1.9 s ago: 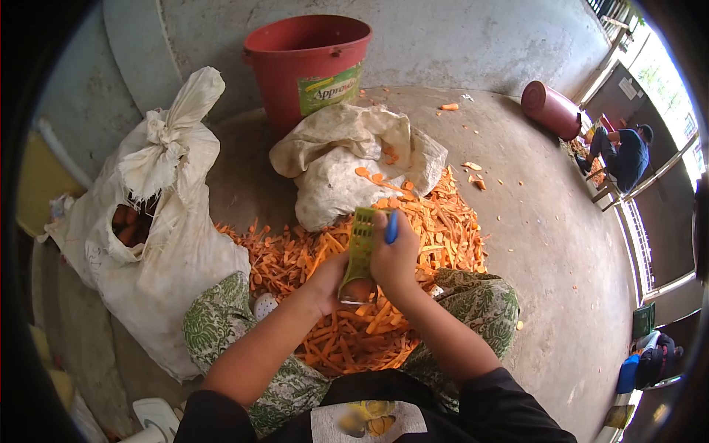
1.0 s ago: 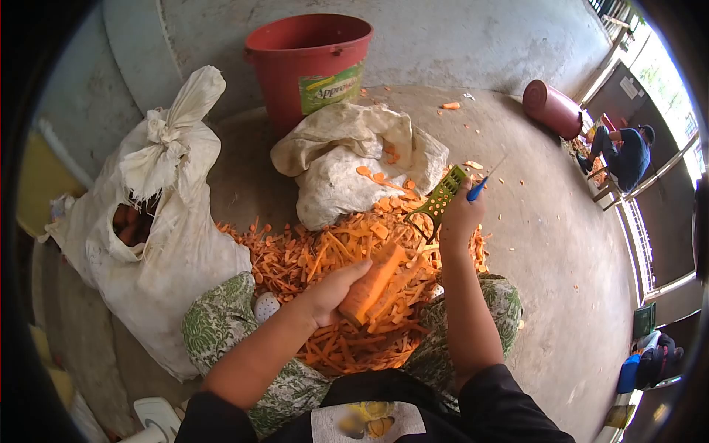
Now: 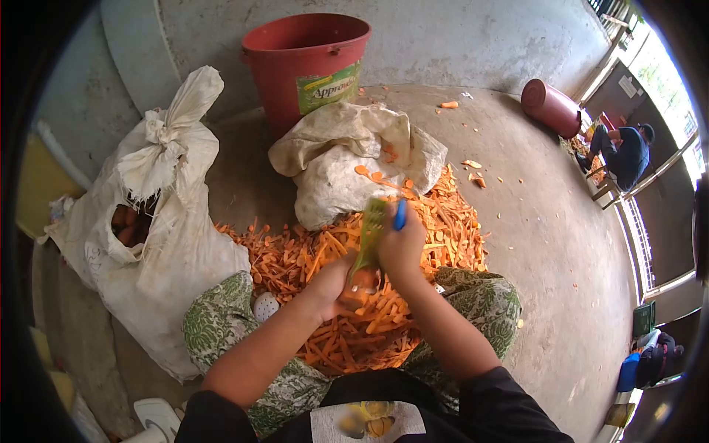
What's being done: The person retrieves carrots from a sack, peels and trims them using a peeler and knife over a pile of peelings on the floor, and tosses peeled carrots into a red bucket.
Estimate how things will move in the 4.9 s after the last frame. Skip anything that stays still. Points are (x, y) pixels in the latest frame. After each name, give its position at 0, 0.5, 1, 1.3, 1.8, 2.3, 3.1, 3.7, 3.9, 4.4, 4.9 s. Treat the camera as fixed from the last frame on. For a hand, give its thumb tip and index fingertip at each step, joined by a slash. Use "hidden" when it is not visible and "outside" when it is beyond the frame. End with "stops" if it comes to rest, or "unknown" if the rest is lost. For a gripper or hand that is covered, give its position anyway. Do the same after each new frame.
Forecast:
green peeler with grater: (369, 244) (386, 225) (385, 269) (385, 262) (365, 273) (373, 258) (371, 273) (372, 268) (392, 245) (462, 226) (466, 226)
blue-handled knife: (401, 206) (420, 186) (361, 228) (376, 226) (372, 205) (357, 218) (350, 236) (358, 232) (387, 210) (473, 184) (475, 184)
short thick carrot: (361, 281) (354, 261) (339, 227) (346, 240) (353, 242) (329, 222) (333, 223) (334, 237) (358, 281) (304, 289) (327, 30)
left hand: (351, 249)/(375, 260) (352, 232)/(364, 239) (351, 245)/(348, 225) (357, 256)/(356, 236) (360, 259)/(362, 230) (341, 241)/(335, 213) (340, 243)/(332, 219) (336, 254)/(328, 230) (363, 304)/(368, 275) (292, 302)/(304, 289) (165, 120)/(163, 121)
right hand: (392, 203)/(393, 217) (406, 185)/(404, 200) (380, 241)/(383, 235) (381, 236)/(385, 230) (348, 238)/(342, 230) (373, 230)/(376, 225) (375, 249)/(380, 244) (370, 242)/(374, 239) (394, 225)/(397, 226) (465, 193)/(469, 199) (468, 192)/(473, 197)

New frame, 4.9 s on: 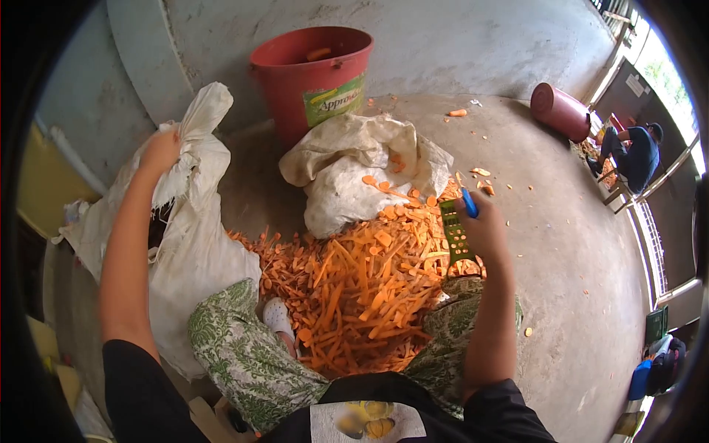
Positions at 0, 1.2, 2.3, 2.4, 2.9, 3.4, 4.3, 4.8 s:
green peeler with grater: (456, 237) (406, 229) (401, 232) (401, 234) (395, 247) (359, 254) (455, 198) (364, 247)
blue-handled knife: (465, 195) (408, 202) (406, 197) (407, 198) (417, 202) (395, 210) (502, 184) (406, 205)
long tapered carrot: hidden hidden (146, 199) (154, 213) (314, 240) (358, 285) (363, 282) (349, 283)
left hand: (176, 137)/(175, 137) (152, 214)/(149, 218) (135, 225)/(145, 212) (155, 234)/(167, 213) (301, 223)/(329, 232) (351, 251)/(368, 252) (355, 260)/(375, 284) (346, 250)/(366, 258)
right hand: (457, 203)/(464, 209) (408, 211)/(413, 207) (398, 205)/(407, 205) (400, 206)/(408, 206) (397, 207)/(405, 224) (374, 213)/(373, 232) (481, 178)/(470, 191) (380, 210)/(375, 224)

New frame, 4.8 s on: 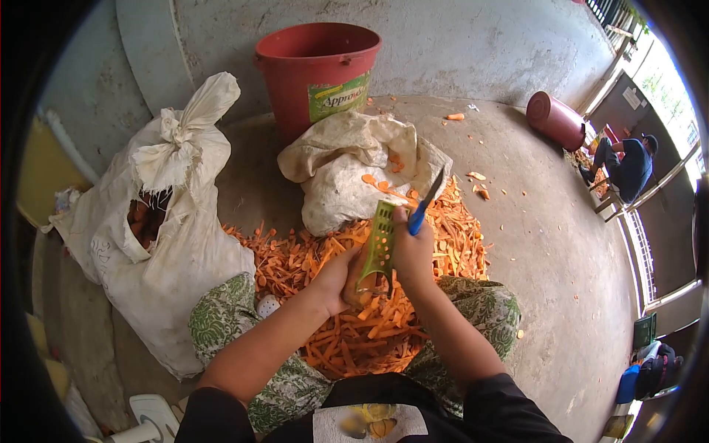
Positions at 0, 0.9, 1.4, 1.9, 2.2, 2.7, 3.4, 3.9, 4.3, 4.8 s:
green peeler with grater: (379, 245) (385, 240) (414, 223) (426, 212) (403, 231) (455, 205) (447, 206) (428, 207) (363, 264) (401, 232)
blue-handled knife: (423, 205) (421, 208) (465, 199) (461, 197) (449, 204) (499, 193) (492, 191) (462, 194) (392, 236) (443, 208)
long tapered carrot: (361, 281) (372, 281) (372, 274) (382, 285) (367, 275) (381, 286) (372, 276) (383, 291) (360, 297) (367, 279)
left hand: (359, 247)/(379, 257) (368, 248)/(387, 252) (364, 254)/(385, 270) (376, 266)/(391, 281) (363, 250)/(384, 266) (373, 268)/(387, 282) (368, 262)/(385, 279) (378, 272)/(391, 294) (361, 252)/(382, 265) (366, 254)/(385, 273)
right hand: (397, 209)/(390, 223) (405, 206)/(408, 222) (442, 196)/(432, 207) (450, 191)/(444, 201) (426, 201)/(418, 212) (475, 189)/(467, 199) (474, 189)/(461, 195) (452, 189)/(446, 193) (381, 238)/(387, 230) (426, 203)/(418, 212)

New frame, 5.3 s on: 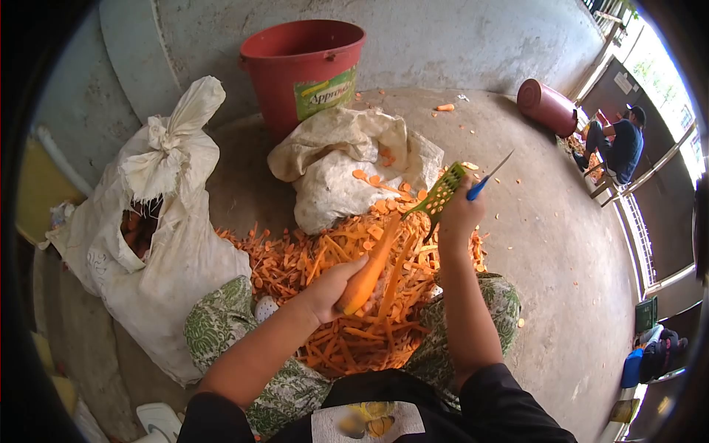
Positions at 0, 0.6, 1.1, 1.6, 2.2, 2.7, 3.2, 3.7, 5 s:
green peeler with grater: (439, 196) (451, 192) (401, 218) (410, 268) (367, 290) (381, 259) (373, 279) (422, 235) (460, 222)
blue-handled knife: (486, 179) (490, 185) (436, 196) (400, 226) (399, 211) (399, 200) (358, 239) (429, 197) (486, 181)
long tapered carrot: (369, 268) (380, 278) (369, 282) (354, 236) (366, 258) (354, 235) (338, 233) (344, 267) hidden
left hand: (362, 257)/(381, 274) (369, 266)/(386, 281) (364, 263)/(384, 279) (362, 250)/(358, 253) (377, 265)/(373, 248) (341, 255)/(344, 232) (344, 250)/(343, 228) (347, 282)/(348, 263) (147, 242)/(146, 246)
right hand: (468, 176)/(457, 186) (477, 178)/(466, 187) (423, 196)/(424, 194) (403, 239)/(411, 240) (355, 260)/(354, 256) (382, 217)/(377, 225) (375, 255)/(380, 252) (426, 205)/(427, 214) (473, 185)/(475, 197)

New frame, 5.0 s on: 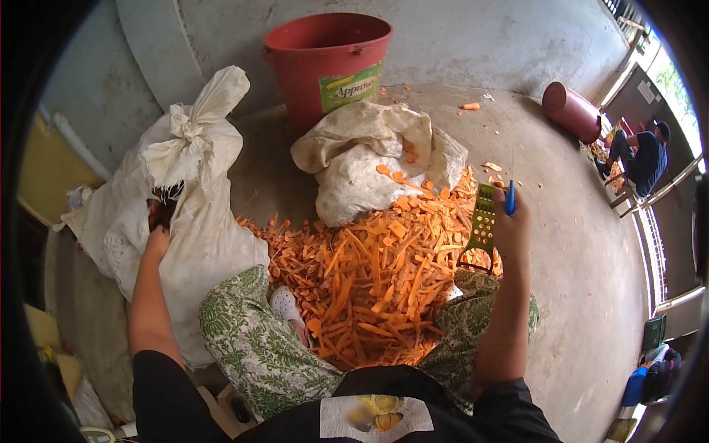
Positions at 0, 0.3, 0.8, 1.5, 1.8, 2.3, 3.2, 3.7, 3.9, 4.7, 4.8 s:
green peeler with grater: (482, 226) (472, 220) (454, 218) (460, 219) (452, 219) (447, 216) (442, 232) (403, 249) (407, 246) (385, 250) (403, 231)
blue-handled knife: (511, 186) (505, 174) (480, 170) (487, 172) (476, 174) (469, 178) (477, 180) (446, 204) (452, 204) (417, 210) (437, 199)
large tapered carrot: hidden hidden hidden hidden hidden hidden (243, 240) (397, 278) (399, 276) (381, 283) (384, 285)
left hand: (166, 227)/(165, 231) (165, 224)/(164, 225) (180, 208)/(172, 197) (178, 224)/(170, 217) (173, 206)/(166, 202) (182, 199)/(176, 193) (231, 223)/(267, 226) (397, 241)/(413, 250) (400, 241)/(415, 249) (384, 241)/(399, 256) (391, 254)/(404, 267)
right hand: (498, 190)/(499, 202) (481, 185)/(479, 198) (459, 180)/(455, 191) (465, 184)/(461, 192) (455, 186)/(453, 191) (451, 186)/(451, 195) (450, 188)/(447, 205) (424, 210)/(420, 227) (430, 207)/(426, 224) (402, 214)/(406, 219) (425, 199)/(427, 202)

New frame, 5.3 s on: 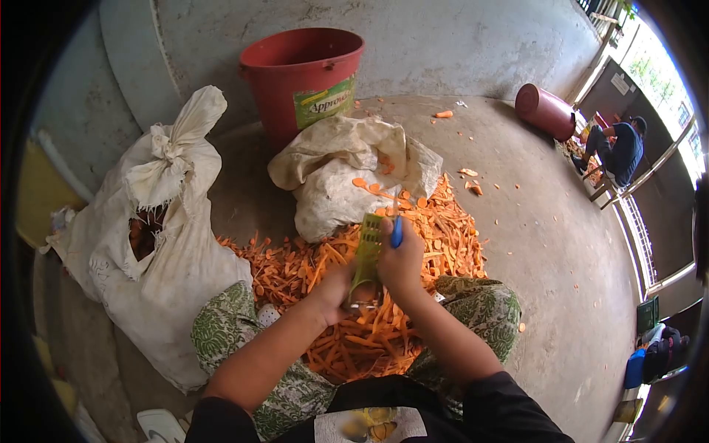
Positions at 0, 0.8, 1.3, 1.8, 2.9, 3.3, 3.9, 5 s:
green peeler with grater: (367, 259) (439, 206) (441, 205) (444, 205) (441, 205) (433, 204) (431, 211) (402, 284)
blue-handled knife: (397, 220) (483, 186) (481, 189) (480, 190) (487, 186) (470, 190) (476, 190) (388, 248)
large tapered carrot: (362, 290) (373, 286) (377, 292) (379, 298) (377, 291) (383, 298) (369, 287) (356, 258)
left hand: (357, 255)/(377, 268) (366, 272)/(383, 290) (370, 272)/(386, 291) (373, 277)/(388, 295) (369, 275)/(388, 292) (372, 275)/(388, 292) (365, 270)/(380, 293) (367, 269)/(352, 266)
right hand: (384, 224)/(388, 229) (459, 187)/(450, 191) (468, 186)/(461, 196) (468, 187)/(462, 195) (463, 187)/(455, 195) (458, 185)/(451, 195) (455, 190)/(445, 198) (393, 260)/(401, 260)

